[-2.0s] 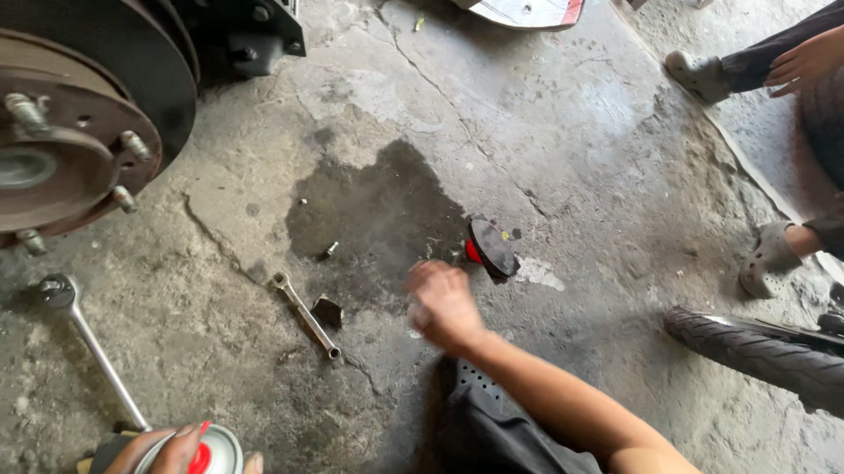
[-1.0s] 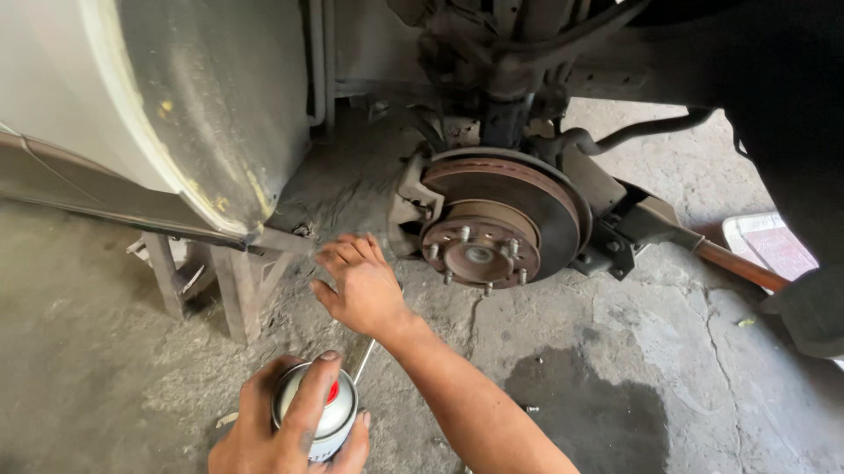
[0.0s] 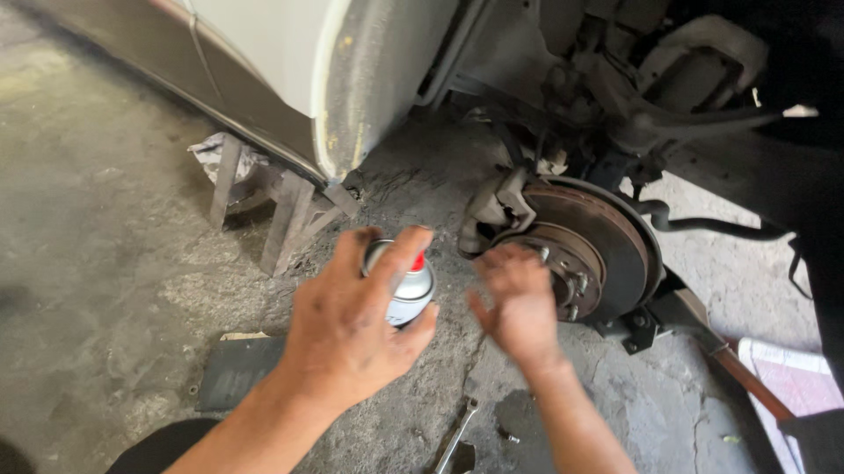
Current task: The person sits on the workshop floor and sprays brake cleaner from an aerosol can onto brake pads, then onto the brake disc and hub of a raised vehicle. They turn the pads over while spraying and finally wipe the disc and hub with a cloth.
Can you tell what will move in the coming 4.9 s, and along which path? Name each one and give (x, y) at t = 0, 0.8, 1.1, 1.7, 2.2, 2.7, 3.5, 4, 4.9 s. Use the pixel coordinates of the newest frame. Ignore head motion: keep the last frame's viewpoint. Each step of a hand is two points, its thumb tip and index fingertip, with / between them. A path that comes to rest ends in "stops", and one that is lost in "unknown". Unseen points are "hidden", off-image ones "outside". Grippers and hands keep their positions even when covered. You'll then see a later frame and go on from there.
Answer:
aerosol can with red nozzle: (404, 290) (355, 235) (351, 230) (310, 227) (275, 215) (313, 228) (322, 235) (416, 348) (382, 366)
grey metal brake caliper: (492, 211) (536, 221) (549, 222) (558, 216) (511, 195) (614, 146) (624, 138) (604, 142) (529, 146)
left hand: (429, 313)/(417, 234) (383, 259)/(378, 197) (376, 260)/(377, 201) (343, 267)/(342, 198) (311, 251)/(303, 183) (345, 256)/(344, 193) (349, 262)/(353, 198) (412, 367)/(418, 321) (445, 279)/(416, 238)
right hand: (472, 298)/(482, 266) (471, 270)/(468, 245) (480, 252)/(490, 232) (485, 236)/(497, 229) (452, 147)/(475, 148) (608, 54)/(615, 66) (600, 61)/(610, 57) (600, 50)/(586, 71) (505, 65)/(496, 83)

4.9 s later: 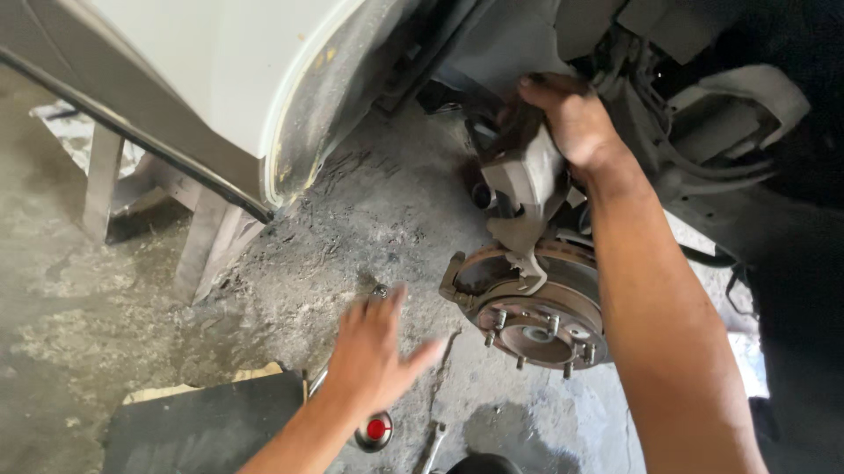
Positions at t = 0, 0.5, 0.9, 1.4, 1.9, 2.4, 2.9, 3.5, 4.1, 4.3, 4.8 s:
grey metal brake caliper: (525, 169) (493, 160) (485, 202) (492, 200) (504, 188) (503, 183) (490, 207) (508, 200) (499, 186) (481, 182) (427, 203)
left hand: (441, 348)/(396, 284) (489, 151)/(464, 150) (437, 182)/(434, 184) (442, 174)/(433, 183) (468, 159)/(435, 182) (463, 157)/(435, 173) (434, 191)/(436, 195) (455, 177)/(454, 180) (453, 181)/(457, 182) (436, 176)/(442, 175) (387, 198)/(403, 182)
right hand: (525, 84)/(508, 103) (493, 112)/(481, 116) (518, 143)/(540, 176) (514, 139)/(520, 140) (538, 131)/(532, 148) (537, 122)/(531, 132) (539, 135)/(536, 150) (566, 188)/(559, 193) (564, 178)/(565, 165) (557, 176)/(557, 165) (558, 175)/(554, 165)

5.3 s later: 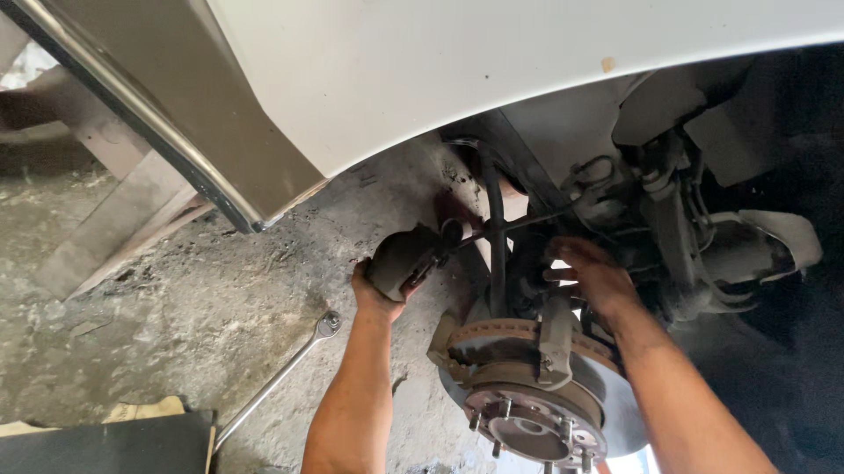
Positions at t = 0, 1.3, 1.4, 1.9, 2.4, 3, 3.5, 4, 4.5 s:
grey metal brake caliper: (406, 261) (419, 267) (418, 262) (427, 261) (425, 262) (427, 272) (415, 272) (511, 248) (520, 249)
left hand: (366, 257)/(393, 242) (397, 287)/(411, 286) (402, 283)/(410, 285) (430, 264)/(408, 249) (433, 240)/(389, 253) (415, 250)/(402, 263) (401, 240)/(397, 249) (478, 212)/(475, 218) (521, 250)/(507, 223)
right hand: (565, 251)/(555, 241) (565, 251)/(551, 248) (566, 250)/(549, 248) (563, 251)/(548, 248) (617, 237)/(607, 227) (644, 312)/(641, 299) (635, 311)/(631, 299) (639, 311)/(633, 300) (639, 320)/(633, 304)

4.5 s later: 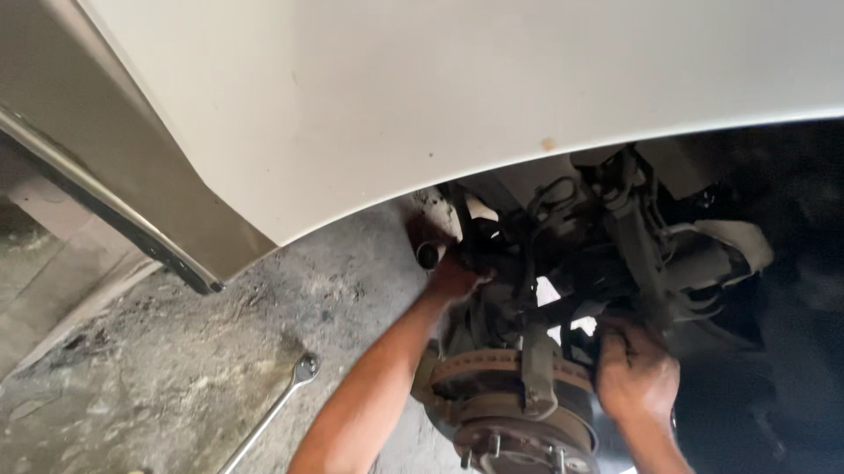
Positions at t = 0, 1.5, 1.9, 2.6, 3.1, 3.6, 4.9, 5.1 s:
left hand: (496, 271)/(480, 245) (478, 311)/(464, 258) (481, 310)/(460, 267) (438, 268)/(450, 226) outside/(341, 443) outside outside outside
right hand: (614, 333)/(607, 318) (606, 333)/(599, 320) (608, 338)/(600, 323) (607, 333)/(599, 322) (638, 352)/(646, 339) outside outside/(571, 462) (545, 469)/(551, 452)

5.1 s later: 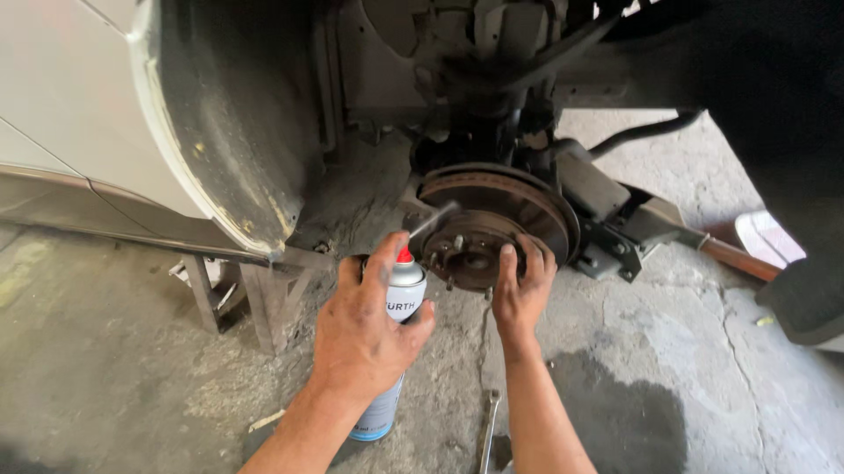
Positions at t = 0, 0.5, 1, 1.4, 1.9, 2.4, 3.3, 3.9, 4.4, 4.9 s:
aerosol can with red nozzle: (393, 336) (435, 316) (425, 298) (317, 345) (270, 370) (263, 381) (403, 374) (304, 361) (239, 369) (226, 415)
brake disc with studded hub: (485, 234) (501, 234) (505, 227) (488, 232) (486, 232) (499, 231) (486, 232) (489, 235) (496, 237) (504, 232)
left hand: (428, 308)/(396, 232) (479, 296)/(470, 199) (478, 275)/(467, 165) (376, 278)/(333, 181) (326, 307)/(273, 215) (317, 318)/(268, 236) (449, 397)/(427, 261) (362, 354)/(323, 243) (313, 326)/(245, 229) (275, 355)/(228, 277)
right hand: (508, 249)/(522, 238) (531, 230)/(549, 210) (543, 221)/(550, 206) (562, 254)/(571, 246) (559, 239)/(586, 224) (557, 272)/(564, 266) (522, 228)/(521, 215) (496, 253)/(516, 235) (522, 275)/(538, 266) (523, 290)/(498, 285)

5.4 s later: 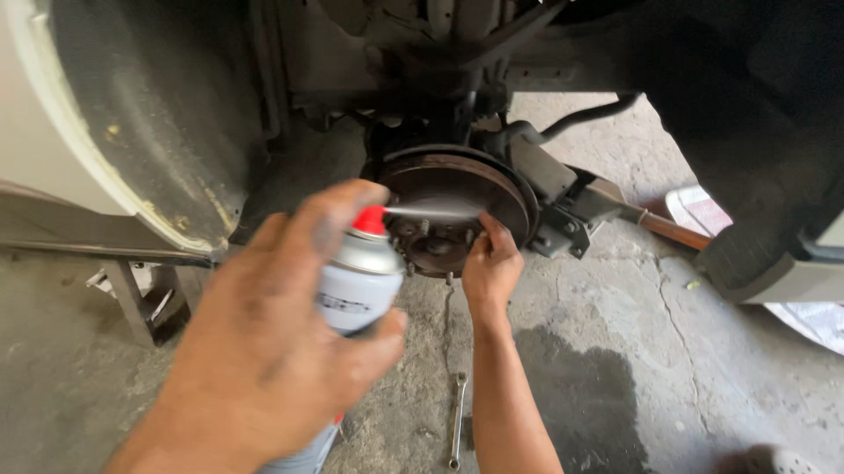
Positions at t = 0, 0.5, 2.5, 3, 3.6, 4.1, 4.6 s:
aerosol can with red nozzle: (340, 329) (366, 319) (260, 358) (268, 328) stops
dirty off-white cloth: hidden hidden outside outside outside (285, 385) (451, 121)
left hand: (392, 317)/(365, 197) (450, 309)/(436, 162) (251, 376)/(209, 358) outside outside (268, 371)/(262, 353) (430, 241)/(393, 245)
right hand: (489, 237)/(487, 217) (471, 240)/(481, 221) unknown

